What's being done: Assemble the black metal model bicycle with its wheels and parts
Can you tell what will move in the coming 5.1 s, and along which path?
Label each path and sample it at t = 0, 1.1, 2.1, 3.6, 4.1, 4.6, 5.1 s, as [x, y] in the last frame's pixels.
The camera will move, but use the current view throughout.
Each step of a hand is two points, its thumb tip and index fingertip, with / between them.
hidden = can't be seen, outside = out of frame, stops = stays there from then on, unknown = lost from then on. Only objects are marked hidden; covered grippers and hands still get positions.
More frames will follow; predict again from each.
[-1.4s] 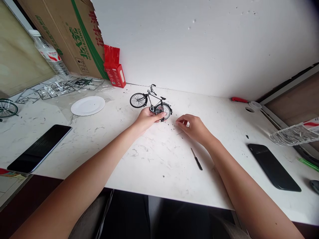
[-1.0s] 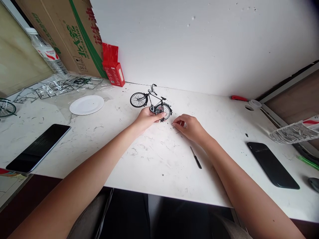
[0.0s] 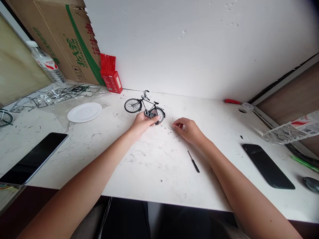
black model bicycle: [146, 110] [151, 112] [155, 113] stops
left hand: [162, 116]/[158, 115] [167, 121]/[164, 118] [168, 125]/[166, 121] [168, 125]/[164, 119] [168, 127]/[162, 119] [168, 127]/[162, 119] [169, 125]/[165, 121]
right hand: [174, 125]/[174, 127] [175, 119]/[173, 119] [170, 123]/[168, 125] [168, 125]/[167, 125] stops

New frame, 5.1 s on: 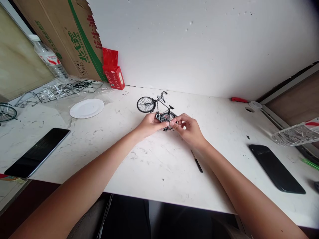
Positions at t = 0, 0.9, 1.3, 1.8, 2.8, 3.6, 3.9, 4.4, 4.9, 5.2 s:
small black screwdriver: [197, 162] [197, 162] [197, 162] [197, 162] [198, 136] [192, 111] [187, 116] [183, 118] stops
left hand: [172, 123]/[169, 119] [171, 124]/[168, 122] [170, 121]/[170, 121] [168, 118]/[167, 118] [169, 119]/[168, 119] [170, 121]/[170, 121] [172, 123]/[171, 123] stops
right hand: [170, 122]/[171, 124] [169, 124]/[170, 125] [173, 119]/[173, 123] [186, 132]/[192, 133] [189, 134]/[195, 131] [190, 112]/[188, 112] [184, 115]/[182, 117] [181, 119]/[178, 121] stops

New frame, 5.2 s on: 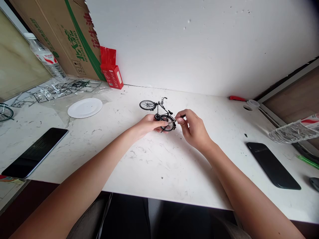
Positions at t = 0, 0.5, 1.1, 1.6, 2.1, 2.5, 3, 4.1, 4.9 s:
black model bicycle: [159, 114] [158, 113] [157, 109] [157, 110] [155, 108] [156, 108] [156, 109] [157, 105] [159, 106]
small black screwdriver: [180, 118] [179, 118] [177, 121] [177, 122] [176, 121] [176, 122] [175, 121] [172, 120] [171, 121]
left hand: [170, 123]/[170, 123] [169, 120]/[169, 121] [168, 120]/[166, 118] [166, 120]/[165, 118] [165, 119]/[164, 116] [165, 120]/[163, 116] [165, 119]/[163, 117] stops
right hand: [179, 118]/[177, 120] [176, 119]/[176, 121] [176, 118]/[183, 126] [175, 120]/[183, 127] [174, 122]/[179, 126] [173, 121]/[176, 124] [172, 121]/[177, 125] [172, 118]/[171, 128] [172, 122]/[173, 132]

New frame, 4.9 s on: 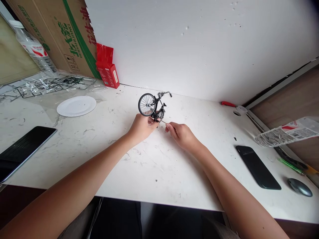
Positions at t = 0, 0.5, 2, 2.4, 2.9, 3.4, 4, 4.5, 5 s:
small black screwdriver: [166, 123] [165, 123] [165, 120] [165, 122] [168, 123] [170, 123] [169, 122] [178, 117] [182, 121]
left hand: [159, 120]/[159, 118] [159, 119]/[159, 114] [159, 119]/[161, 111] [160, 121]/[161, 111] [160, 121]/[161, 113] [160, 121]/[162, 112] [160, 120]/[161, 111] [162, 116]/[157, 111] [165, 116]/[161, 115]
right hand: [167, 124]/[168, 134] [168, 119]/[169, 135] [167, 124]/[165, 123] [166, 123]/[162, 129] [167, 121]/[161, 130] [167, 120]/[163, 131] [169, 121]/[160, 126] [173, 115]/[171, 121] [170, 119]/[170, 121]

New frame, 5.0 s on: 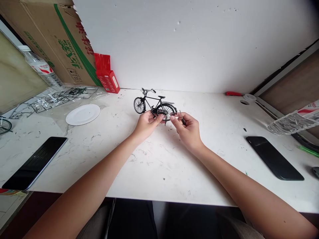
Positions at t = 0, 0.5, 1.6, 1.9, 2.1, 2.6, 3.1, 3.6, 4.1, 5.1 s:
black model bicycle: [155, 108] [157, 110] [153, 111] [152, 110] [152, 108] [153, 111] [153, 112] [153, 111] [148, 109] [149, 109]
small black screwdriver: [182, 118] [181, 122] [184, 116] [183, 119] [180, 121] [180, 121] [180, 121] [178, 118] [175, 119] [176, 121]
left hand: [166, 114]/[162, 114] [156, 123]/[166, 110] [166, 119]/[163, 113] [164, 116]/[162, 111] [163, 115]/[161, 110] [165, 118]/[162, 114] [165, 119]/[162, 115] [164, 119]/[162, 115] [162, 115]/[157, 110] [163, 118]/[161, 113]
right hand: [171, 117]/[172, 119] [173, 121]/[173, 119] [182, 116]/[183, 118] [182, 119]/[182, 121] [180, 119]/[181, 117] [180, 132]/[179, 133] [180, 133]/[181, 134] [178, 118]/[172, 121] [172, 118]/[169, 119] [172, 118]/[171, 121]

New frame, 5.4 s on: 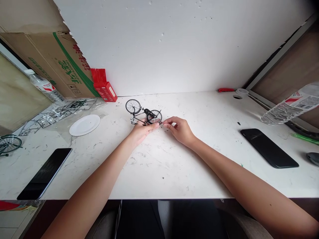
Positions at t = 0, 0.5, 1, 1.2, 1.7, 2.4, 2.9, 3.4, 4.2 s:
left hand: [158, 123]/[156, 119] [159, 123]/[157, 119] [160, 124]/[158, 120] [159, 123]/[158, 120] [160, 124]/[159, 120] [161, 124]/[160, 120] [161, 124]/[161, 120] [160, 123]/[161, 121] [158, 117]/[159, 119]
right hand: [164, 123]/[163, 124] [163, 124]/[163, 127] [163, 123]/[163, 120] [164, 122]/[165, 118] stops

